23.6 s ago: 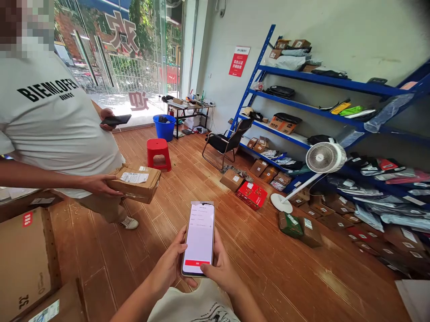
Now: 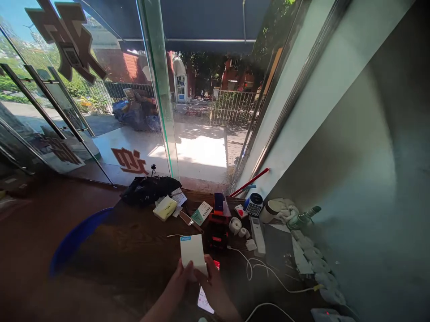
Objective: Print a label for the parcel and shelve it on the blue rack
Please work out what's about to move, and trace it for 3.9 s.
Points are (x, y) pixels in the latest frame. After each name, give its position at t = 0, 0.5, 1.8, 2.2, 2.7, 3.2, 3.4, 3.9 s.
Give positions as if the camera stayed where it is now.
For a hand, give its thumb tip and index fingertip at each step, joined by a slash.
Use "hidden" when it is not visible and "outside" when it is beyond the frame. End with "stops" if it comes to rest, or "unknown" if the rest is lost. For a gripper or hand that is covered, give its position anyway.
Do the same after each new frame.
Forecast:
stack of white label paper: (193, 253) (209, 248) hidden hidden hidden hidden hidden hidden
left hand: (190, 259)/(194, 257) (210, 248)/(206, 244) (210, 222)/(213, 216) (214, 225)/(218, 223) (213, 235)/(215, 234) (213, 234)/(212, 237) (214, 236)/(213, 237) (213, 237)/(215, 238)
right hand: (195, 270)/(195, 262) (213, 249)/(209, 246) (220, 230)/(216, 229) (222, 233)/(219, 233) (223, 238)/(220, 238) stops

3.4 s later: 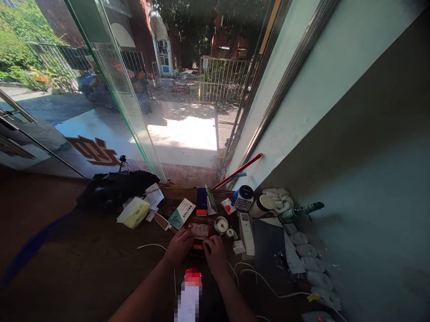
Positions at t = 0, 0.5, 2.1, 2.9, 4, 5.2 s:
smartphone: (189, 294) (189, 294) outside outside outside outside
left hand: (194, 242)/(194, 243) (194, 243)/(196, 243) outside/(168, 305) outside/(130, 316) outside/(133, 310) outside

